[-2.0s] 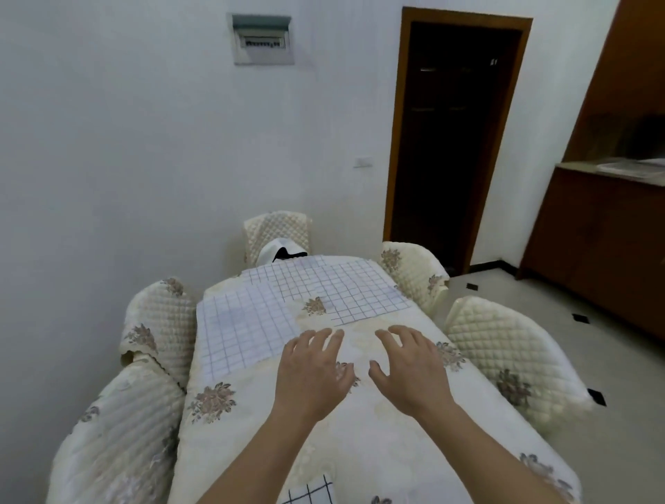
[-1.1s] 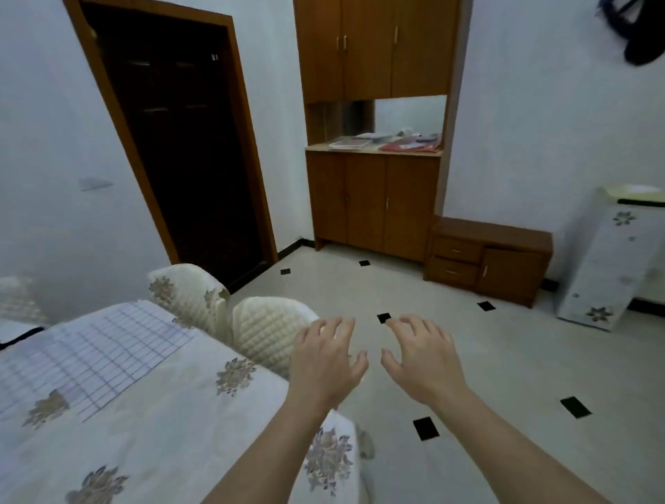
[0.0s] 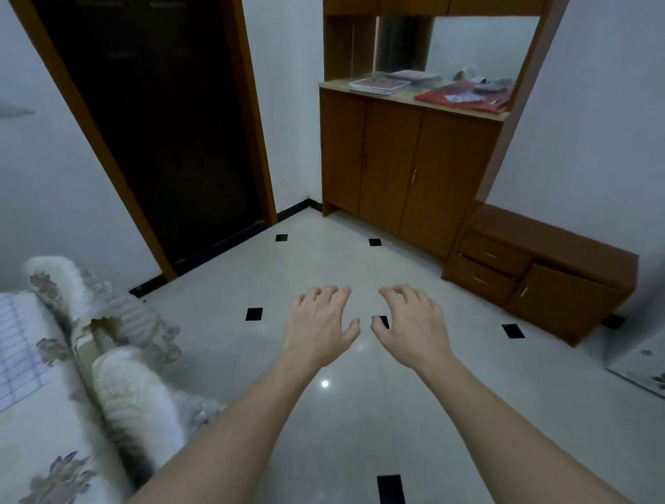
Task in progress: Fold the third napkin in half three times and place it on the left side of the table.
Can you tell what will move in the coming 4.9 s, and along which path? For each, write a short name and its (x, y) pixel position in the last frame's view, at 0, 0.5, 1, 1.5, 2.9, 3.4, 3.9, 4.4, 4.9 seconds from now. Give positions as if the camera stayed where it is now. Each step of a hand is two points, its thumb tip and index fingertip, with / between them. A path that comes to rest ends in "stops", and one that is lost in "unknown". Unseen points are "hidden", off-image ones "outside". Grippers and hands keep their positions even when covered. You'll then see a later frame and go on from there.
white napkin with black grid pattern: (15, 355) (15, 355) (15, 355) (15, 355) (15, 355) (15, 355) (15, 355) (15, 355) outside
left hand: (357, 319)/(343, 292) (329, 236)/(318, 221) (280, 189)/(266, 182) (206, 205)/(188, 207) outside (32, 337)/(2, 359) (43, 341)/(20, 359) (58, 354)/(22, 355) (27, 349)/(22, 358)
right hand: (375, 316)/(383, 292) (341, 233)/(345, 220) (288, 193)/(286, 186) (210, 204)/(201, 200) outside (33, 320)/outside (32, 319)/(10, 339) (37, 321)/(17, 338) (27, 317)/(7, 335)

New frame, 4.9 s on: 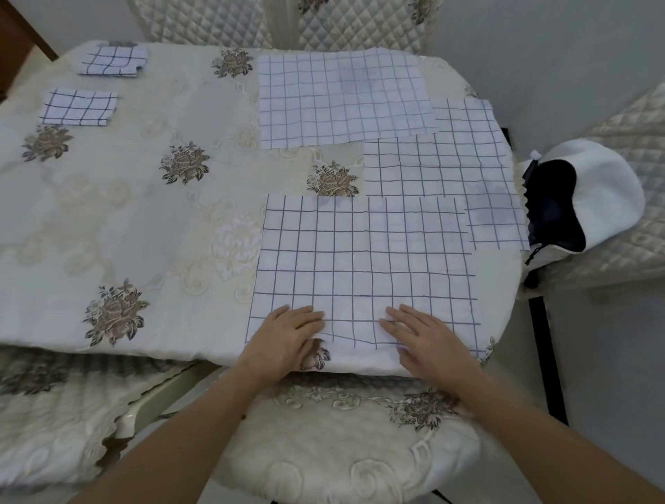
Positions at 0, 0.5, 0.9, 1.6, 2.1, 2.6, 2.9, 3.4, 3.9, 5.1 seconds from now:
white napkin with black grid pattern: (365, 270) (359, 270) (356, 290) (360, 279) (356, 274) (360, 273) (359, 273) (361, 271) (351, 275) (355, 277)
left hand: (310, 340)/(321, 328) (291, 335)/(303, 326) (275, 357)/(295, 345) (296, 227)/(297, 229) (314, 243)/(313, 221) (308, 262)/(300, 233) (339, 272)/(331, 241) (302, 267)/(287, 235) (325, 267)/(318, 235) (442, 269)/(465, 257)
right hand: (403, 352)/(385, 323) (425, 348)/(410, 330) (430, 361)/(416, 349) (424, 232)/(416, 228) (414, 242)/(420, 221) (412, 268)/(428, 240) (356, 265)/(370, 236) (344, 268)/(358, 238) (388, 254)/(404, 230) (469, 280)/(479, 276)

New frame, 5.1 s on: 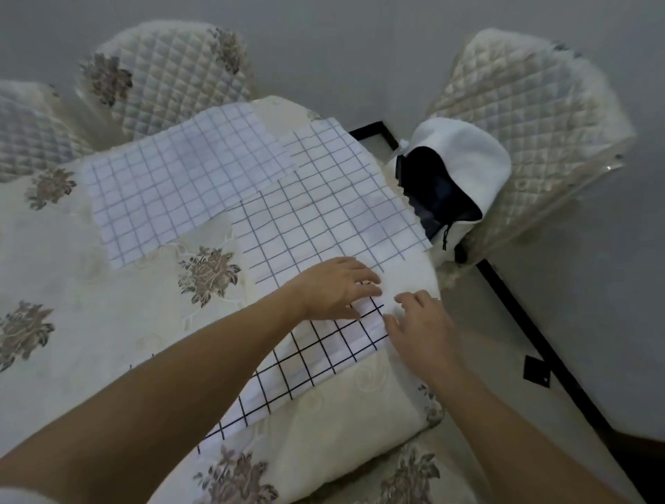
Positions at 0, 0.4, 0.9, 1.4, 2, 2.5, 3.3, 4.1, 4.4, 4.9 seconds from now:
white napkin with black grid pattern: (283, 358) (285, 364) (292, 358) (309, 342) (261, 357) (211, 376) (239, 376) stops
left hand: (358, 316)/(376, 291) (366, 315)/(389, 290) (371, 311)/(389, 289) (390, 284)/(394, 275) (306, 282)/(314, 278) (183, 348)/(194, 344) (181, 382)/(190, 375) (235, 392)/(221, 353) (240, 386)/(222, 348) (239, 387)/(217, 349)
right hand: (389, 316)/(398, 304) (375, 308)/(396, 299) (382, 302)/(392, 307) (399, 287)/(417, 304) (332, 314)/(327, 298) (207, 410)/(209, 377) (203, 446)/(208, 422) (242, 365)/(252, 326) (245, 366)/(261, 316) (252, 371)/(261, 322)

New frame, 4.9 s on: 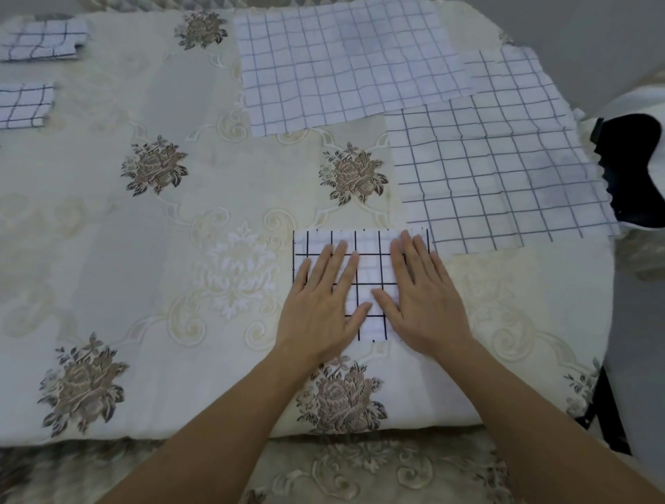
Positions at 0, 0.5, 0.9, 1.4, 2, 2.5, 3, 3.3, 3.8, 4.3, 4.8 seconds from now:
white napkin with black grid pattern: (366, 286) (367, 284) (366, 285) (364, 288) (365, 287) (359, 292) (355, 298) (409, 299) (419, 294) (413, 294) (388, 291)
left hand: (366, 300)/(351, 254) (379, 277)/(366, 235) (368, 299)/(344, 250) (339, 309)/(308, 260) (398, 287)/(407, 258) (419, 279)/(454, 273) (418, 282)/(447, 280) (479, 270)/(487, 268) (485, 265)/(491, 264) (443, 262)/(462, 269) (369, 270)/(386, 270)
right hand: (382, 289)/(403, 243) (387, 268)/(409, 230) (384, 293)/(418, 247) (406, 309)/(440, 258) (438, 303)/(457, 274) (442, 303)/(453, 304) (421, 300)/(434, 308) (492, 290)/(503, 299) (470, 329)/(520, 283) (462, 312)/(461, 291) (394, 319)/(397, 295)

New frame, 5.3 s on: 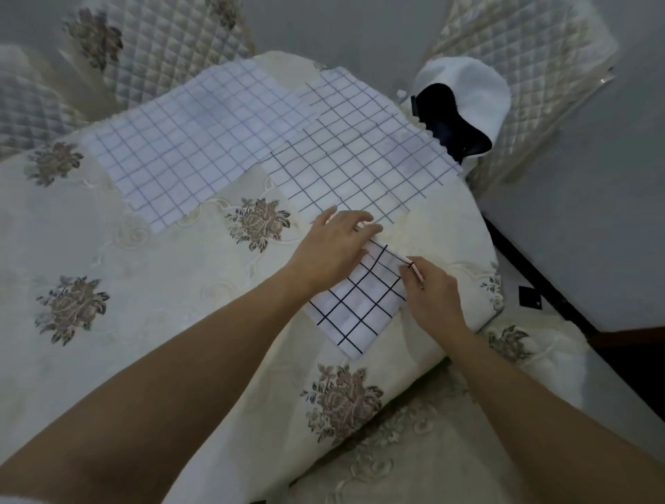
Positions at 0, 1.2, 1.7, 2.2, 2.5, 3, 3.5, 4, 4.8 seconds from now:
white napkin with black grid pattern: (353, 291) (353, 277) (349, 289) (343, 288) (345, 298) (340, 301) (339, 305) (344, 301) (341, 298)
left hand: (359, 250)/(371, 228) (377, 317)/(393, 296) (370, 328)/(382, 305) (365, 333)/(359, 323) (335, 341)/(333, 309) (322, 347)/(319, 314) (327, 286)/(334, 263) (355, 293)/(362, 260) (332, 282)/(315, 245)
right hand: (404, 268)/(399, 281) (405, 267)/(396, 249) (385, 289)/(373, 267) (359, 309)/(349, 288) (352, 321)/(343, 296) (340, 331)/(332, 312) (330, 348)/(328, 315) (356, 314)/(355, 297) (345, 336)/(374, 287)

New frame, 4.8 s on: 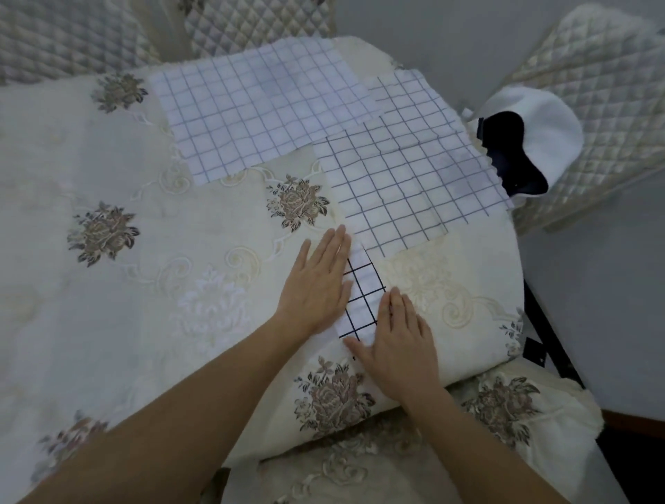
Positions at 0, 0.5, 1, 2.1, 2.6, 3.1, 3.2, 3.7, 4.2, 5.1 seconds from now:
white napkin with black grid pattern: (355, 296) (355, 297) (350, 295) (353, 298) (354, 297) (353, 298) (354, 297) (359, 297) (360, 296) (365, 315)
left hand: (351, 278)/(344, 237) (348, 287)/(329, 256) (358, 311)/(319, 278) (364, 299)/(329, 260) (306, 293)/(284, 282) (323, 310)/(323, 319) (325, 309)/(325, 318) (338, 310)/(334, 312) (335, 303)/(341, 314) (316, 308)/(331, 329)
right hand: (350, 334)/(390, 294) (355, 284)/(350, 251) (347, 294)/(350, 250) (358, 288)/(357, 247) (387, 259)/(390, 227) (374, 279)/(384, 283) (373, 280)/(383, 285) (379, 286)/(386, 294) (378, 284)/(389, 291) (393, 275)/(397, 308)

